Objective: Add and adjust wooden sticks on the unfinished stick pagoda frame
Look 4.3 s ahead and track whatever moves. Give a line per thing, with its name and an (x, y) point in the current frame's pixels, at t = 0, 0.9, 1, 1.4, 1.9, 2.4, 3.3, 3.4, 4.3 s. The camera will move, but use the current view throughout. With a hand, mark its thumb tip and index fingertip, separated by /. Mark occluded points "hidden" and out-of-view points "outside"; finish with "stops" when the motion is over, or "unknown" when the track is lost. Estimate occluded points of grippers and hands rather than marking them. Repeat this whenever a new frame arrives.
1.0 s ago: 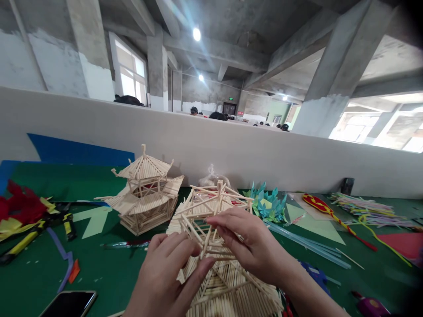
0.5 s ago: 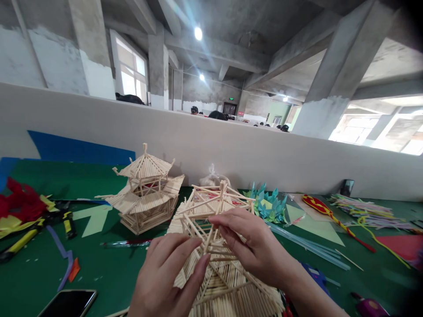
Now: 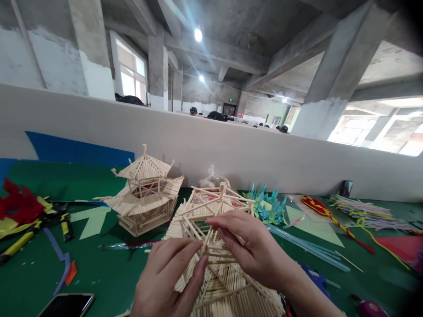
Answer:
left hand: (203, 264)/(204, 246) (196, 260)/(200, 244) (201, 256)/(204, 240) (205, 248)/(208, 236) (205, 253)/(208, 240) (206, 253)/(208, 240) (206, 257)/(209, 239) (207, 258)/(208, 240) (201, 236)/(200, 240)
right hand: (223, 235)/(206, 224) (223, 235)/(206, 224) (223, 235)/(206, 223) (223, 237)/(206, 225) (223, 239)/(205, 226) (221, 238)/(205, 225) (222, 237)/(206, 224) (222, 237)/(205, 225) (262, 217)/(255, 201)

